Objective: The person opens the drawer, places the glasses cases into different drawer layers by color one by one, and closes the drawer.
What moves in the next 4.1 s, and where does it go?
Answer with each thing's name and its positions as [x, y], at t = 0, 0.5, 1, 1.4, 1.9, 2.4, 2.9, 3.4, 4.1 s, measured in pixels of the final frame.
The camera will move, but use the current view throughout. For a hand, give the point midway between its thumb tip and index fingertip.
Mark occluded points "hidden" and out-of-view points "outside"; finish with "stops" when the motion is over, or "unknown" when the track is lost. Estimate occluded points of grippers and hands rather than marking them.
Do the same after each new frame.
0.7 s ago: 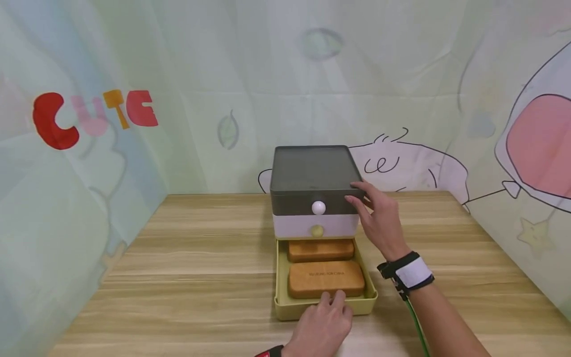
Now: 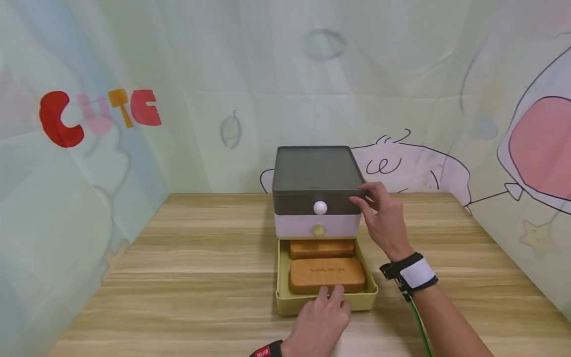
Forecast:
yellow-green plastic drawer: [326, 279] [323, 274] [322, 271] [321, 269] [320, 265] [320, 262] [318, 258] [317, 252] [316, 246]
left hand: [327, 305] [322, 299] [319, 292] [319, 287] [319, 279] [316, 274] [316, 264] [312, 256] [308, 251]

